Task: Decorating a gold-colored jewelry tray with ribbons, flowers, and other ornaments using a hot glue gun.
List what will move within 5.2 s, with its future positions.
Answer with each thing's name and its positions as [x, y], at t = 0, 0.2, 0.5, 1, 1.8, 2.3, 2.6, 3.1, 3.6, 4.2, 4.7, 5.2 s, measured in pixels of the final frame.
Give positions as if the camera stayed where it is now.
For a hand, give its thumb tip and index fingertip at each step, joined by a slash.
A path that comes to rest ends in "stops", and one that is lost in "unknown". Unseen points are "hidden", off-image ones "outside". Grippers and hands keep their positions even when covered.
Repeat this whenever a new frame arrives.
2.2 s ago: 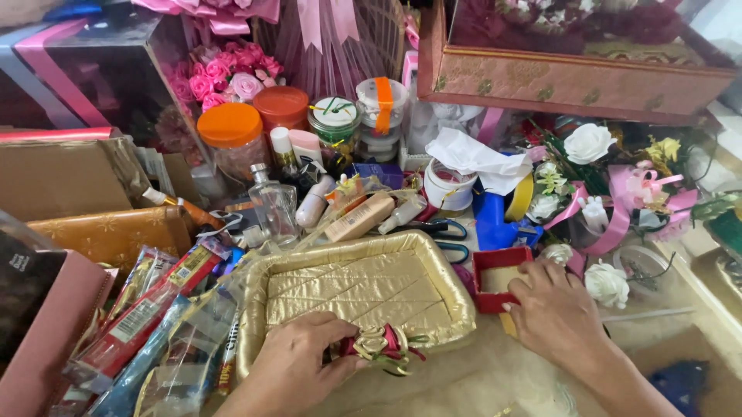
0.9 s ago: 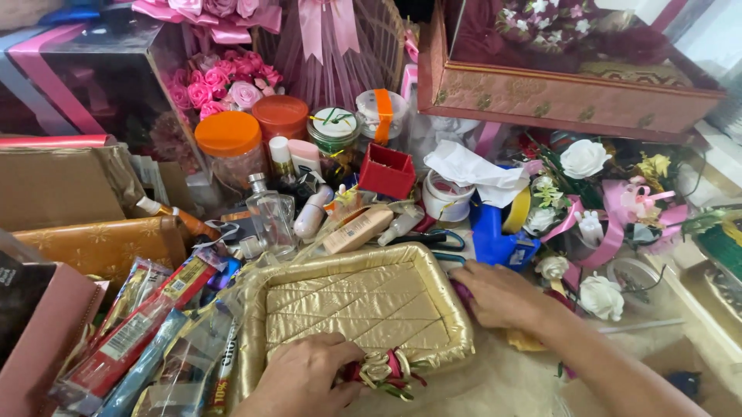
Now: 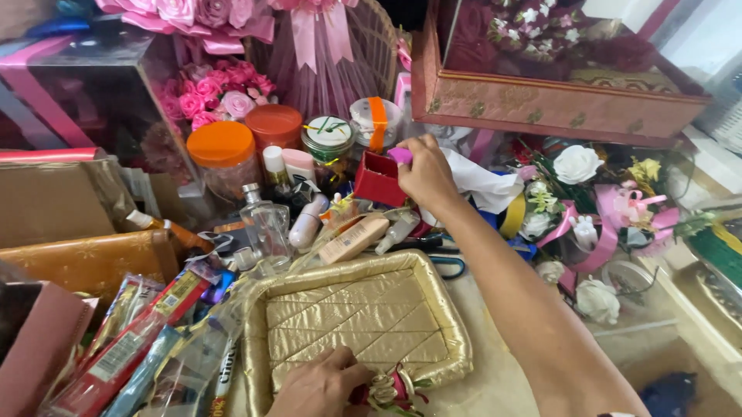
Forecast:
gold quilted tray: [355, 324] [354, 325] [355, 326] [359, 329] [360, 332] [352, 335] [357, 328] [358, 329] [361, 327] [360, 328] [362, 333] [364, 337]
red and gold ribbon flower ornament: [391, 390] [391, 391] [393, 391] [396, 391] [394, 386] [392, 389] [392, 388] [395, 388] [386, 362] [425, 351] [392, 387] [392, 401]
magenta fabric flower: [400, 155] [471, 192] [545, 276] [531, 289] [317, 154] [357, 158] [359, 162] [363, 167] stops
yellow and red cloth pieces: [533, 345] [533, 345] [526, 329] [506, 320] [278, 193] [295, 197] [309, 199] [317, 200] stops
left hand: [371, 403]/[369, 381] [371, 408]/[372, 379] [370, 409]/[377, 374] [373, 408]/[369, 381] [376, 409]/[372, 381] [370, 398]/[372, 381] [374, 400]/[373, 381] [374, 404]/[373, 379] [373, 391]/[367, 350] [424, 359]/[423, 349] [402, 326]/[400, 334] [372, 379]/[360, 361]
right hand: [407, 163]/[404, 147] [472, 196]/[462, 182] [528, 305]/[528, 279] [520, 340]/[509, 306] [313, 198]/[306, 188] [288, 208]/[299, 159] [307, 199]/[315, 149] [421, 362]/[421, 333] [445, 369]/[453, 359] [440, 355]/[462, 350] [441, 386]/[449, 371] [450, 401]/[441, 384]

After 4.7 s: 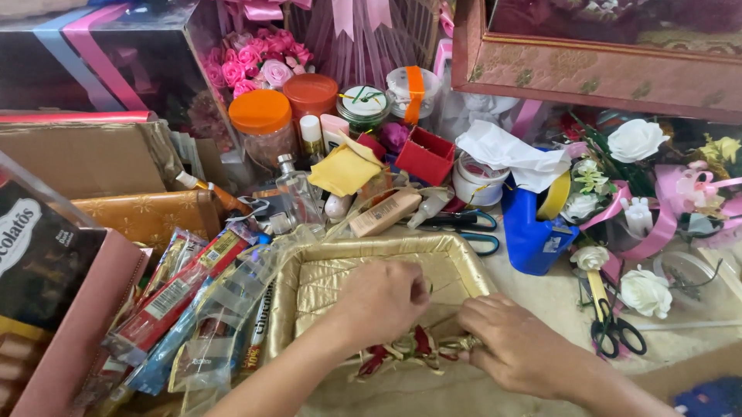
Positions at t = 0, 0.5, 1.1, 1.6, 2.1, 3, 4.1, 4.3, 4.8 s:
red and gold ribbon flower ornament: [408, 350] [407, 362] [402, 361] [407, 357] [401, 358] [397, 362] [426, 364] [425, 363] [405, 360]
left hand: [422, 291]/[419, 300] [388, 337]/[378, 321] [383, 381]/[379, 362] [383, 370]/[379, 357] [385, 380]/[386, 350] [364, 373]/[369, 363] [419, 359]/[422, 354] [422, 357]/[423, 349] [383, 408]/[395, 329]
right hand: [458, 353]/[466, 340] [466, 370]/[459, 354] [422, 367]/[426, 351] [454, 333]/[463, 333] [417, 365]/[420, 352] [422, 382]/[411, 358] [444, 374]/[434, 354] [429, 385]/[430, 347] [433, 371]/[424, 353]

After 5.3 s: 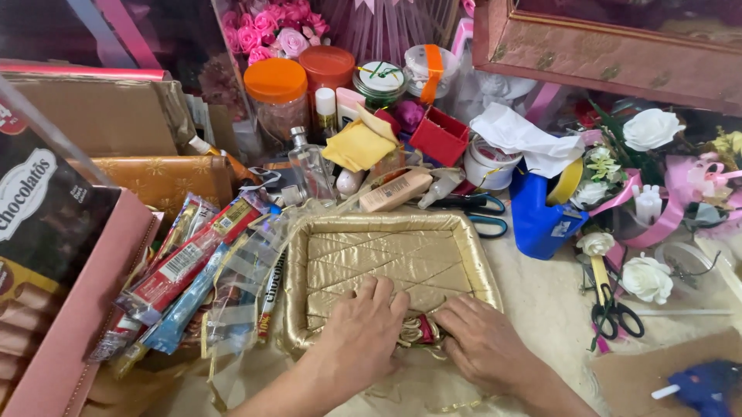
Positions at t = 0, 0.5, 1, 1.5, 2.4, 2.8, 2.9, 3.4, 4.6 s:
gold quilted tray: [391, 278] [395, 273] [400, 256] [410, 254] [429, 259] [429, 248] [443, 243] [446, 225] [438, 224]
red and gold ribbon flower ornament: [416, 330] [419, 320] [426, 236] [432, 235] [454, 238] [442, 228] [444, 224] [447, 201] [437, 199]
left hand: [400, 359]/[396, 309] [412, 344]/[396, 312] [386, 259]/[377, 213] [381, 230]/[355, 255] [365, 305]/[378, 255] [368, 284]/[382, 238] [368, 280]/[383, 235] [376, 253]/[381, 212] [365, 250]/[374, 208]
right hand: [444, 340]/[434, 320] [455, 330]/[447, 319] [472, 251]/[473, 244] [477, 244]/[487, 246] [499, 248]/[495, 231] [504, 232]/[494, 218] [519, 225]/[510, 207] [405, 297]/[403, 272] [391, 303]/[369, 256]

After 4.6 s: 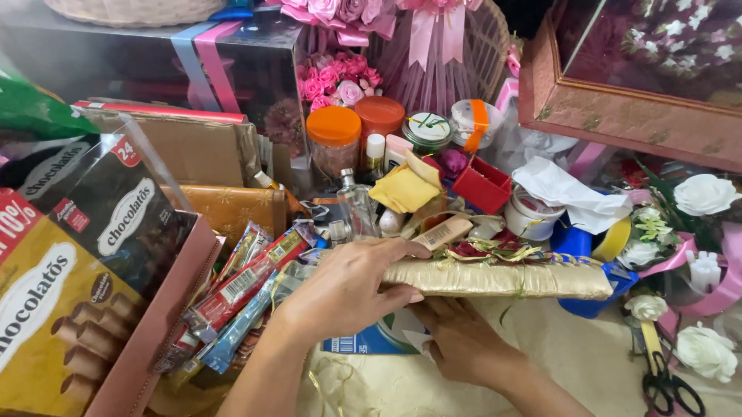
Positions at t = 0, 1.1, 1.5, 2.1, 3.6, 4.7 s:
gold quilted tray: [487, 276] [475, 293] [419, 294] [449, 299] [481, 256] [481, 259]
red and gold ribbon flower ornament: [487, 251] [476, 270] [470, 275] [461, 281] [488, 225] [488, 227]
blue printed cardboard piece: [380, 334] [330, 180] [202, 150] [228, 209] stops
left hand: [414, 294]/[424, 255] [400, 312]/[425, 264] [392, 317]/[416, 277] [397, 320]/[415, 278] [416, 261]/[418, 224] [415, 265]/[419, 226]
right hand: [426, 347]/[407, 297] [392, 186]/[378, 165] [255, 172]/[244, 152] [488, 278]/[459, 219] [510, 323]/[513, 291] [508, 308]/[505, 287]

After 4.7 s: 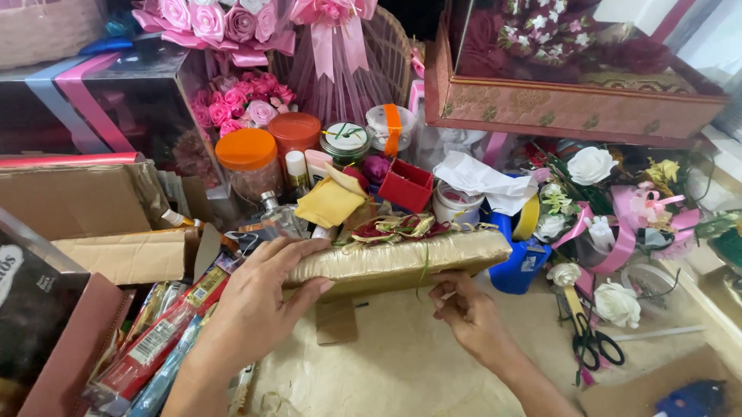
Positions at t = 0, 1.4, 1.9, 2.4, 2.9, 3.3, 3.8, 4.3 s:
gold quilted tray: [392, 262] [399, 261] [402, 301] [395, 343] [387, 339] [383, 338] [384, 337] [393, 334]
red and gold ribbon flower ornament: [394, 229] [397, 229] [400, 278] [414, 399] [402, 396] [395, 393] [399, 393] [408, 389]
blue-handled scissors: hidden hidden [450, 251] [450, 251] [450, 251] [443, 246] [442, 244] [431, 249]
left hand: [327, 281]/[328, 240] [335, 282]/[323, 234] [345, 338]/[325, 301] outside/[356, 396] outside/[348, 394] [365, 406]/[340, 394] [358, 397]/[343, 394] [361, 387]/[347, 390]
right hand: [439, 301]/[434, 281] outside/[459, 379] [543, 275]/[483, 303] [510, 353]/[483, 330] [477, 278]/[467, 265] [467, 261]/[462, 248] [468, 248]/[464, 241] [461, 248]/[450, 248]

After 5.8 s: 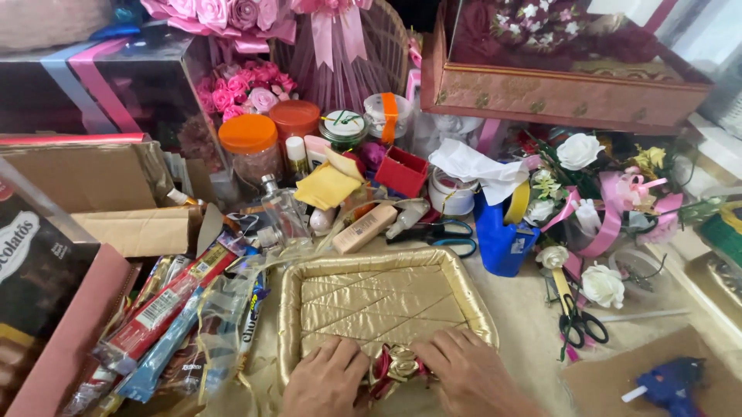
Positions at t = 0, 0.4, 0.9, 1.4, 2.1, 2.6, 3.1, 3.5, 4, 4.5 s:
gold quilted tray: [384, 315] [388, 315] [387, 316] [383, 314] [378, 298] [378, 296] [377, 294] [377, 295] [378, 298] [381, 301]
red and gold ribbon flower ornament: [400, 365] [406, 364] [405, 365] [400, 364] [402, 347] stops
blue-handled scissors: [446, 236] [446, 236] [439, 232] [439, 219] [561, 337] [529, 298] stops
left hand: [368, 388]/[364, 361] [371, 369]/[368, 365] [368, 360]/[361, 366] [369, 368]/[360, 367] [378, 358]/[367, 355] [370, 344]/[365, 355] [367, 342]/[366, 353] [368, 345]/[366, 354] [369, 359]/[366, 350] [370, 377]/[369, 356]
right hand: [439, 376]/[415, 345] [434, 368]/[435, 336] [464, 241]/[450, 225] [462, 224]/[460, 219] [567, 360]/[587, 371] [530, 306]/[542, 317] [580, 294]/[569, 297] [561, 270]/[553, 274] [566, 275]/[561, 264] [452, 358]/[448, 331]

